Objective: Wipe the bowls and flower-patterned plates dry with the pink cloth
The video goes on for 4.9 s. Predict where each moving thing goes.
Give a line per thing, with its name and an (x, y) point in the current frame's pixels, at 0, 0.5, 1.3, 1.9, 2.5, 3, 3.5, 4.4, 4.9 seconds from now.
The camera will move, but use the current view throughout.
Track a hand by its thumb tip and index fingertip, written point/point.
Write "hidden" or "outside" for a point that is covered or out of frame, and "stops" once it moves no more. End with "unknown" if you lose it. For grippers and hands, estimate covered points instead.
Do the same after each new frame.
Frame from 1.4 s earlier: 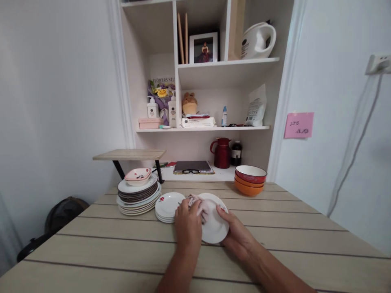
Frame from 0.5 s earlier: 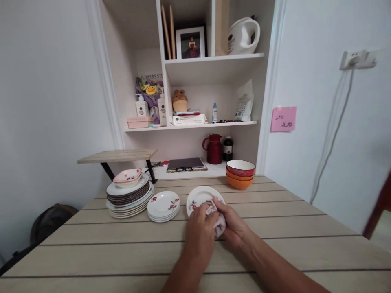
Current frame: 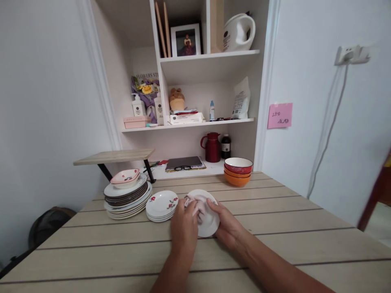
small white plate with red flowers: (201, 213) (194, 226) (198, 224) (208, 202) (197, 219) (209, 203) (213, 210) (218, 200) (214, 202)
pink cloth: (197, 208) (188, 204) (198, 206) (208, 212) (195, 203) (196, 204) (180, 198) (201, 215) (196, 213)
left hand: (193, 212)/(197, 202) (185, 207)/(188, 195) (193, 210)/(198, 198) (201, 217)/(209, 207) (191, 208)/(196, 197) (193, 210)/(200, 199) (183, 197)/(181, 190) (207, 208)/(205, 203) (204, 205)/(202, 203)
right hand: (205, 199)/(200, 197) (200, 203)/(190, 203) (208, 195)/(189, 202) (219, 185)/(204, 192) (205, 199)/(196, 198) (215, 192)/(210, 187) (216, 194)/(213, 188) (222, 189)/(224, 186) (216, 191)/(214, 185)

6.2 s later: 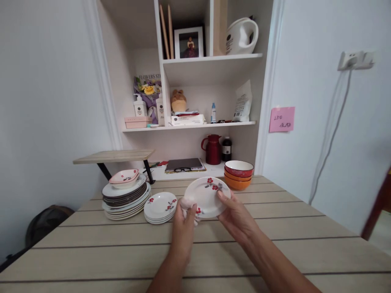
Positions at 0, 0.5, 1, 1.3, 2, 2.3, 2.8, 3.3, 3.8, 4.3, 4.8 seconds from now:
small white plate with red flowers: (207, 198) (207, 206) (206, 210) (209, 204) (213, 199) (206, 208) (208, 204) (206, 200) (205, 208) (208, 202) (206, 200)
pink cloth: (188, 206) (199, 208) (191, 204) (186, 202) (192, 208) (198, 210) (186, 205) (183, 206) (201, 210) (184, 205) (184, 206)
left hand: (196, 203)/(193, 201) (193, 212)/(200, 203) (192, 209)/(189, 198) (193, 202)/(189, 197) (193, 210)/(195, 202) (187, 213)/(197, 204) (192, 203)/(189, 199) (193, 202)/(190, 199) (187, 212)/(196, 203) (190, 204)/(188, 198) (190, 202)/(190, 202)
right hand: (217, 191)/(215, 185) (211, 207)/(208, 211) (204, 208)/(205, 211) (212, 196)/(209, 192) (216, 198)/(217, 189) (217, 208)/(207, 207) (213, 201)/(214, 201) (213, 197)/(208, 191) (217, 210)/(202, 201) (212, 201)/(213, 202) (210, 200)/(210, 193)

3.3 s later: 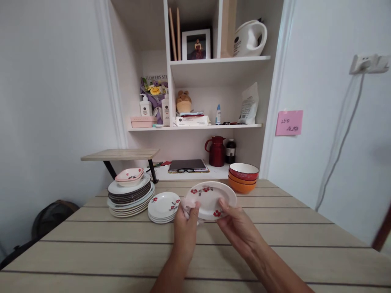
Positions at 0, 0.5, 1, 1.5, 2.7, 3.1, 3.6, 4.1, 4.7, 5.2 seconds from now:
small white plate with red flowers: (211, 201) (210, 208) (213, 203) (212, 201) (213, 201) (214, 201) (214, 208) (206, 220) stops
pink cloth: (188, 206) (206, 211) (189, 204) (189, 206) (190, 207) (200, 221) (181, 207) (208, 218) (213, 224) (210, 218)
left hand: (198, 202)/(195, 199) (192, 212)/(201, 203) (195, 204)/(193, 198) (195, 202)/(195, 202) (201, 203)/(198, 203) (203, 205)/(205, 204) (180, 211)/(178, 199) (205, 236)/(205, 204) (208, 229)/(214, 217) (203, 224)/(205, 214)
right hand: (220, 197)/(214, 191) (223, 211)/(208, 201) (218, 201)/(219, 203) (216, 201)/(216, 194) (219, 199)/(218, 190) (219, 196)/(214, 190) (217, 203)/(214, 198) (216, 202)/(205, 205) (214, 200)/(202, 207) (215, 199)/(200, 204)

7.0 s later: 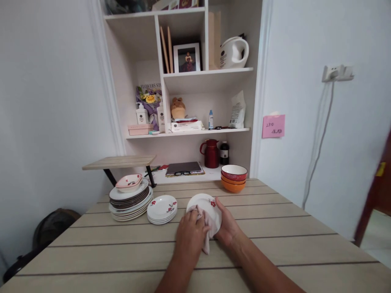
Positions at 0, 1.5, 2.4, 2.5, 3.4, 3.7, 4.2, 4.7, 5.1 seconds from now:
small white plate with red flowers: (203, 216) (196, 221) (202, 216) (205, 214) (200, 218) (197, 224) (198, 222) (201, 219) (198, 223)
pink cloth: (204, 225) (200, 215) (202, 217) (205, 218) (210, 221) (205, 220) (209, 222) (201, 218) (207, 223)
left hand: (204, 226)/(204, 217) (197, 218)/(201, 209) (198, 222)/(201, 211) (204, 225)/(209, 215) (208, 228)/(212, 221) (201, 222)/(206, 213) (208, 228)/(212, 221) (199, 225)/(200, 213) (204, 226)/(207, 216)
right hand: (212, 198)/(201, 203) (201, 205)/(193, 207) (207, 200)/(199, 205) (210, 199)/(202, 205) (206, 203)/(200, 211) (202, 205)/(196, 212) (204, 204)/(199, 213) (204, 205)/(201, 208) (202, 207)/(200, 211)

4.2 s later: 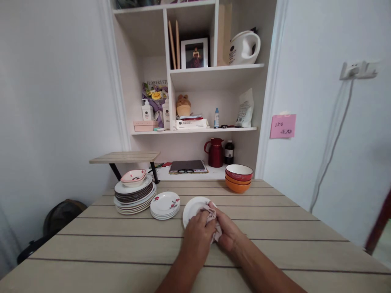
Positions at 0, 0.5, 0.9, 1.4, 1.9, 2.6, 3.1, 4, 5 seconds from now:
small white plate with red flowers: (201, 219) (203, 217) (201, 220) (206, 215) (202, 218) (201, 220) (207, 212) (200, 218) (207, 214)
pink cloth: (212, 220) (203, 215) (209, 221) (212, 220) (190, 213) (187, 209) (199, 211) (192, 206) (213, 217)
left hand: (211, 226)/(215, 219) (202, 222)/(203, 211) (207, 224)/(210, 214) (208, 228)/(214, 218) (191, 216)/(191, 207) (188, 213)/(188, 201) (197, 218)/(201, 209) (190, 213)/(192, 201) (207, 224)/(211, 214)
right hand: (208, 202)/(202, 211) (207, 203)/(204, 206) (205, 204)/(203, 209) (209, 201)/(205, 207) (206, 202)/(201, 204) (205, 202)/(197, 205) (215, 195)/(202, 198) (207, 200)/(196, 202) (213, 199)/(205, 205)

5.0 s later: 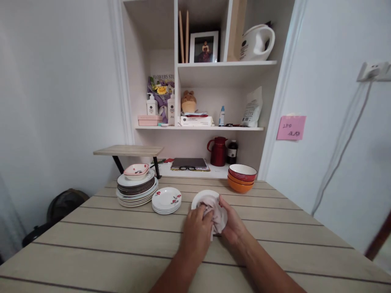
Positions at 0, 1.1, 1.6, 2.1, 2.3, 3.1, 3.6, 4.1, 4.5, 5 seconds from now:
small white plate with red flowers: (208, 212) (201, 218) (204, 217) (202, 220) (201, 220) (211, 211) (209, 212) (205, 219) (209, 211) (203, 219)
pink cloth: (214, 214) (198, 209) (201, 208) (207, 211) (200, 210) (211, 222) (197, 210) (203, 205) (216, 219) (193, 210)
left hand: (208, 221)/(213, 212) (195, 214)/(194, 202) (201, 216)/(200, 202) (206, 218)/(209, 208) (201, 216)/(199, 206) (210, 226)/(209, 220) (200, 219)/(199, 206) (202, 215)/(203, 203) (216, 229)/(217, 222) (194, 216)/(192, 205)
right hand: (215, 197)/(207, 202) (207, 201)/(200, 202) (208, 201)/(202, 200) (207, 201)/(202, 204) (207, 200)/(200, 204) (217, 197)/(212, 198) (214, 198)/(208, 198) (209, 199)/(201, 200) (214, 199)/(209, 200) (207, 205)/(208, 204)

